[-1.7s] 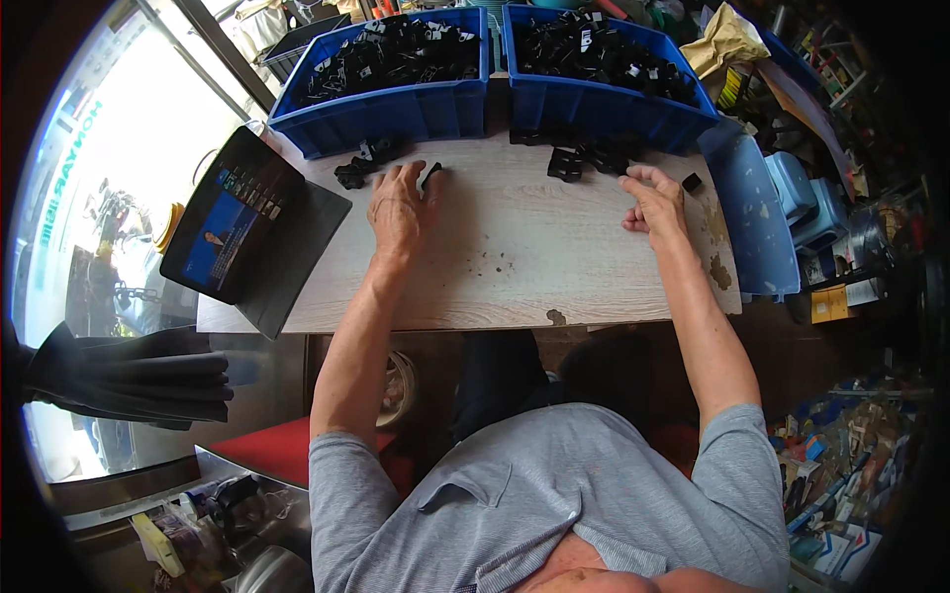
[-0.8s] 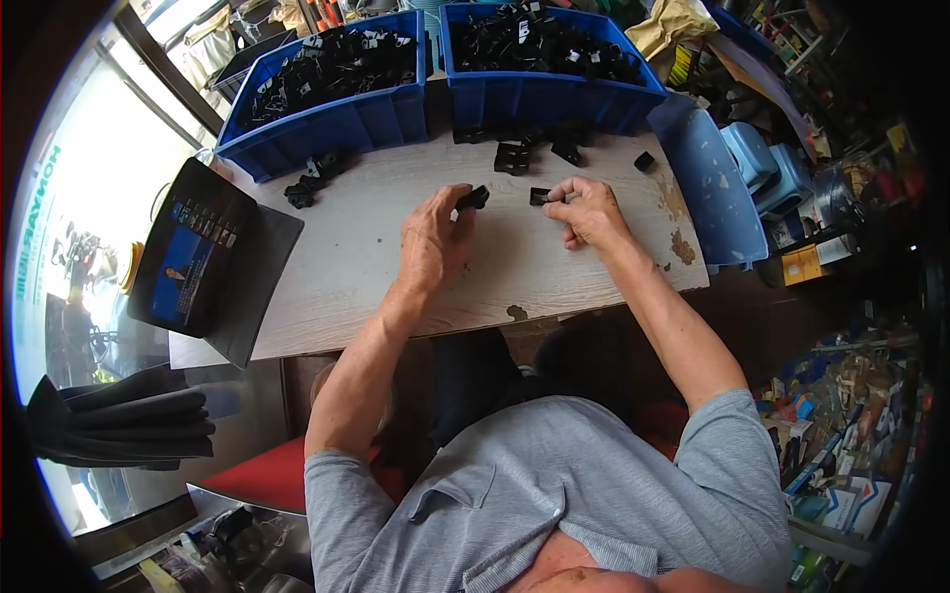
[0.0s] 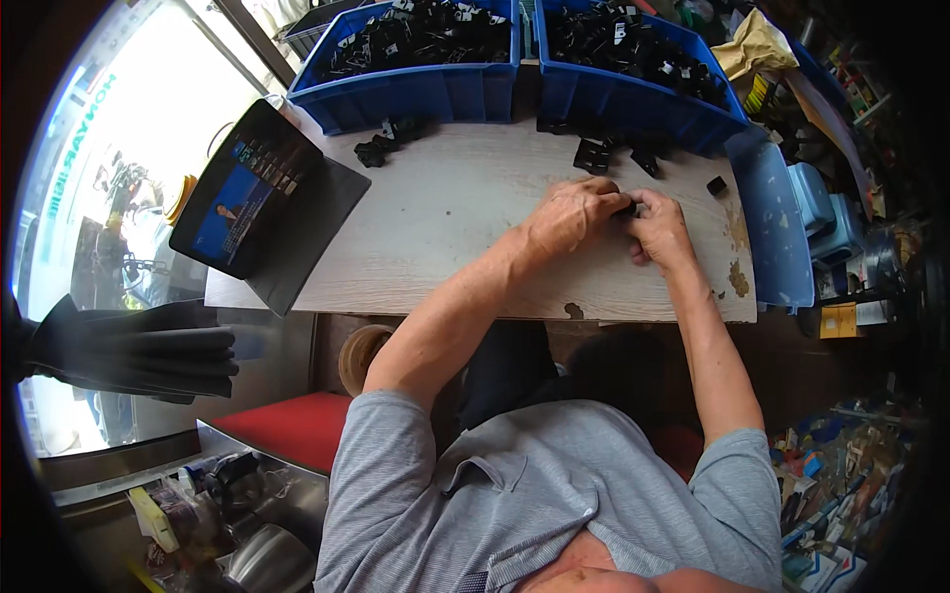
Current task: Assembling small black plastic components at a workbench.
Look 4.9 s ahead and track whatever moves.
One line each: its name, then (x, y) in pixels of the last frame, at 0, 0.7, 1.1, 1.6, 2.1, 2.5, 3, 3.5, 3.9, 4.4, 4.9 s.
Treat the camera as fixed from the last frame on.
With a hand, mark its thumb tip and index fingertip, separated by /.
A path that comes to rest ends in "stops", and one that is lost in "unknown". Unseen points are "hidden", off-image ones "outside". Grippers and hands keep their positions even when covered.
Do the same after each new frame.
black plastic housing: (634, 209) (632, 210) (625, 211) (671, 192) (698, 200) (719, 207) stops
black plastic insert: (368, 156) (368, 156) (368, 156) (367, 153) (389, 160) (394, 159) (497, 196) (588, 197) (616, 209) hidden hidden
black plastic housing: (646, 162) (646, 162) (646, 162) (646, 162) (646, 162) (645, 158) (642, 188) (623, 202) (626, 213) stops
left hand: (605, 215)/(627, 199) (607, 223)/(626, 196) (596, 223)/(614, 199) (391, 165)/(379, 153) (386, 173)/(384, 163) (396, 171)/(392, 157) (486, 209)/(492, 187) (572, 204)/(582, 186) (599, 208)/(618, 198) (613, 224)/(632, 207) (606, 229)/(626, 206)
right hand: (617, 218)/(618, 203) (626, 216)/(618, 198) (615, 216)/(613, 202) (673, 197)/(677, 199) (683, 183)/(689, 181) (650, 168)/(658, 162) (647, 194)/(655, 188) (625, 214)/(629, 199) (619, 224)/(619, 208) stops

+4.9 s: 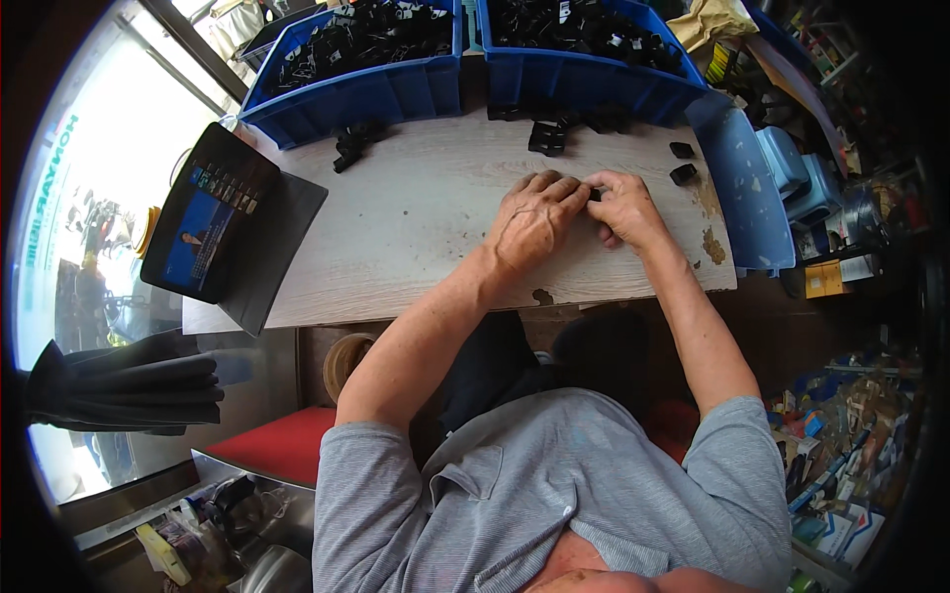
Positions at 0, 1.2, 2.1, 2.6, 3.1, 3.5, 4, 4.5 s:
black plastic housing: (595, 194) hidden (660, 146) stops
black plastic insert: (344, 162) (387, 160) (499, 163) (538, 176) hidden hidden hidden hidden
black plastic housing: (546, 147) (546, 147) (537, 167) (550, 178) (536, 180) (606, 151) (658, 152) (658, 152)
black plastic insert: hidden hidden hidden hidden (351, 145) (391, 139) (445, 152) (453, 154)
left hand: (570, 211)/(589, 186) (381, 173)/(378, 154) (485, 172)/(492, 151) (525, 185)/(545, 166) (492, 170)/(500, 143) (389, 161)/(393, 132) (434, 166)/(443, 151) (442, 170)/(448, 149)
right hand: (588, 206)/(580, 190) (665, 149)/(671, 149) (546, 179)/(553, 165) (550, 185)/(548, 172) (546, 193)/(549, 175) (610, 164)/(615, 163) (589, 142)/(599, 132) (547, 142)/(557, 132)

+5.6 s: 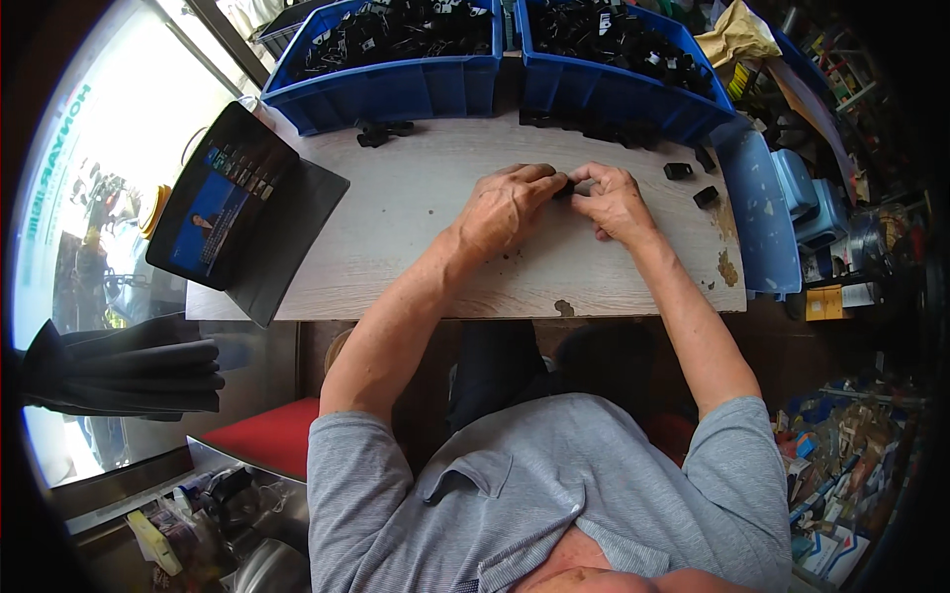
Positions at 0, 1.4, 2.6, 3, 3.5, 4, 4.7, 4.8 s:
black plastic housing: (570, 188) (675, 172) (684, 172) stops
black plastic insert: (371, 139) (486, 190) (528, 201) (576, 191) (537, 218) (556, 196) stops
black plastic housing: hidden hidden (596, 209) (576, 232) (555, 236) (559, 237) (566, 209) (563, 207)
left hand: (544, 195)/(562, 177) (467, 204)/(469, 195) (517, 209)/(516, 191) (571, 198)/(566, 184) (526, 231)/(522, 215) (551, 207)/(547, 193) stops
right hand: (571, 200)/(569, 182) (664, 147)/(675, 141) (596, 201)/(608, 213) (576, 219)/(575, 227) (572, 233)/(574, 211) (568, 228)/(570, 219) (569, 224)/(571, 228) (567, 226)/(569, 227)

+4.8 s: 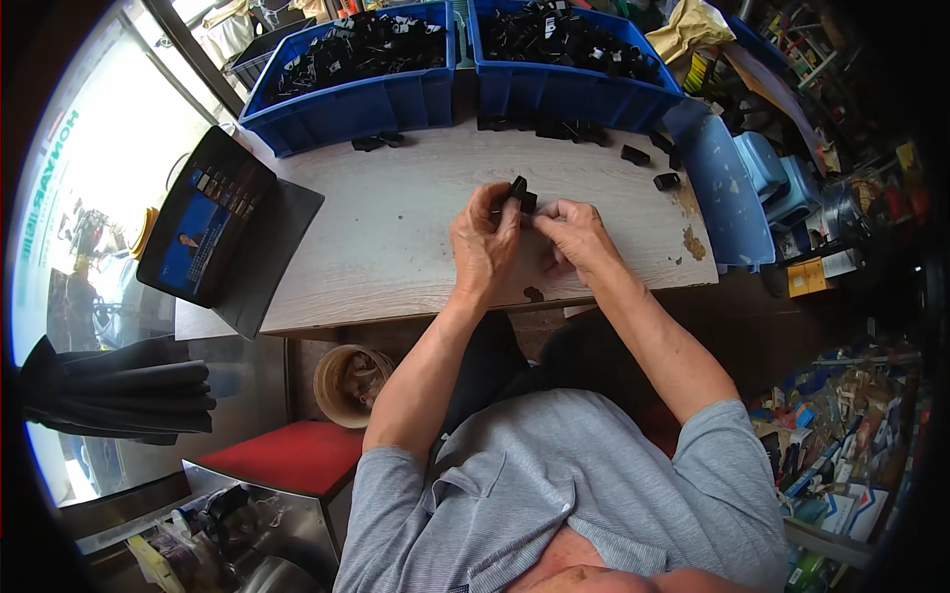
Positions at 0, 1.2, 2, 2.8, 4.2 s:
black plastic insert: (515, 188) (523, 217) hidden hidden hidden
black plastic housing: (527, 203) (530, 217) (519, 215) hidden (639, 160)
black plastic insert: (367, 142) (367, 142) (367, 142) (426, 187) (458, 202)
left hand: (512, 201)/(506, 189) (507, 222)/(524, 209) (478, 195)/(476, 167) (429, 192)/(418, 188) (461, 213)/(448, 198)
right hand: (532, 220)/(534, 222) (531, 230)/(525, 214) (527, 230)/(531, 215) (621, 152)/(632, 147) (583, 178)/(599, 187)

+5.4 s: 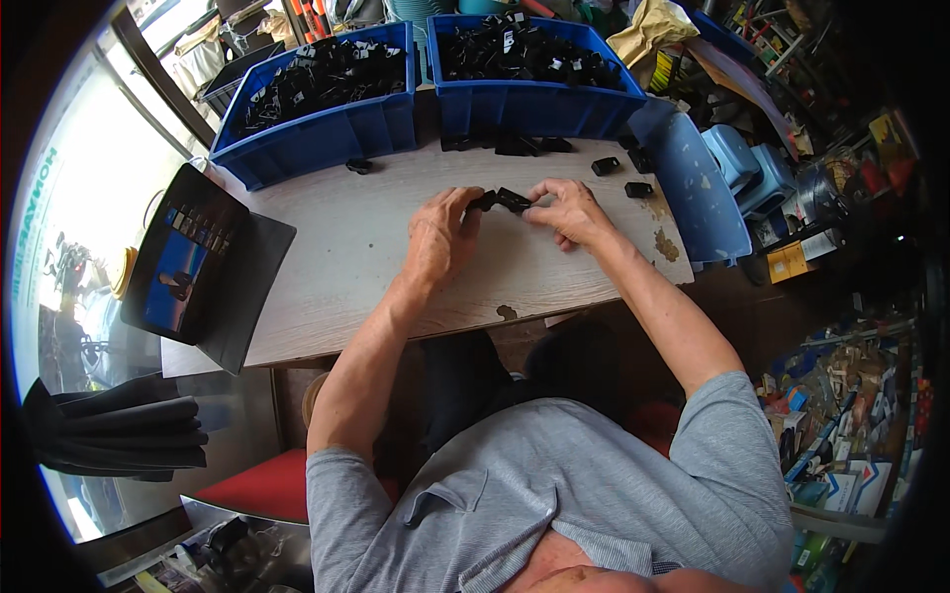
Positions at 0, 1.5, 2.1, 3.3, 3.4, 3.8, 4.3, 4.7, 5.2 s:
black plastic housing: (514, 200) (594, 166) hidden (605, 164) (605, 164) (605, 164) (605, 164) (605, 164) hidden
black plastic insert: (358, 166) (370, 170) (473, 210) (507, 197) (522, 199) (532, 202) hidden hidden hidden
black plastic housing: (557, 145) (557, 145) (560, 146) (531, 199) (532, 207) (538, 207) (543, 211) (546, 205) hidden
left hand: (474, 210)/(477, 189) (362, 190)/(371, 164) (454, 230)/(464, 210) (491, 211)/(499, 187) (503, 207)/(514, 186) (512, 206)/(529, 193) (517, 222)/(538, 201) (518, 229)/(531, 198) (512, 224)/(517, 206)
right hand: (528, 213)/(533, 204) (596, 174)/(602, 174) (564, 156)/(571, 141) (543, 212)/(544, 198) (541, 218)/(538, 202) (542, 220)/(539, 205) (545, 222)/(539, 207) (541, 220)/(540, 205) (658, 157)/(664, 163)

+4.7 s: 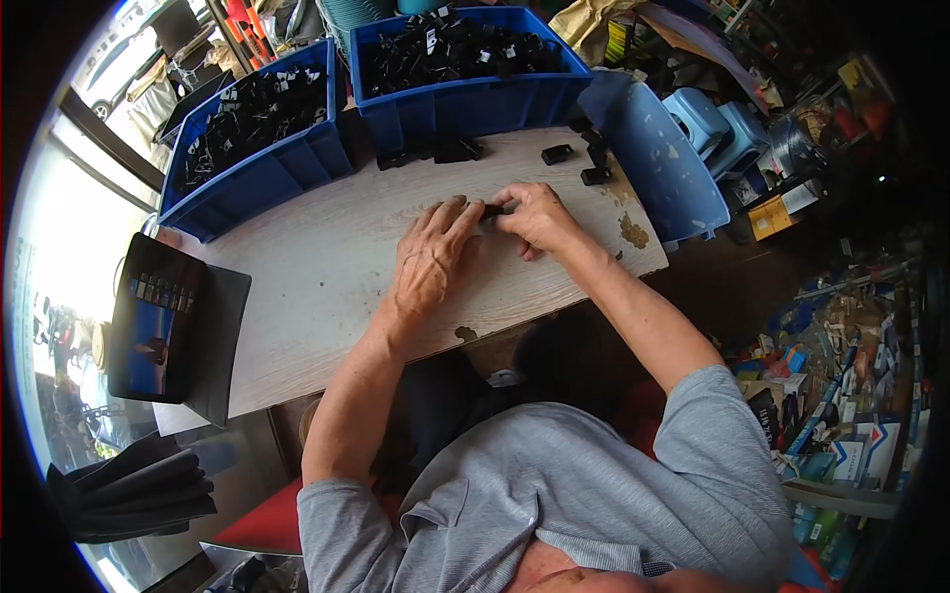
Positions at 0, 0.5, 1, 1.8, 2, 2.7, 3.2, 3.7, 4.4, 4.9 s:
left hand: (469, 240)/(478, 205) (463, 234)/(466, 214) (458, 235)/(460, 216) (462, 230)/(461, 222) (464, 229)/(464, 216) (433, 353)/(425, 336) (297, 512)/(284, 506) (308, 527)/(288, 526) stops
right hand: (494, 224)/(492, 207) (617, 134)/(625, 139) (573, 133)/(576, 118) (544, 149)/(546, 149) (535, 156)/(537, 157) (548, 151)/(550, 148) (564, 141)/(568, 139) (589, 131)/(595, 132) (598, 129)/(610, 131) (593, 134)/(599, 133)

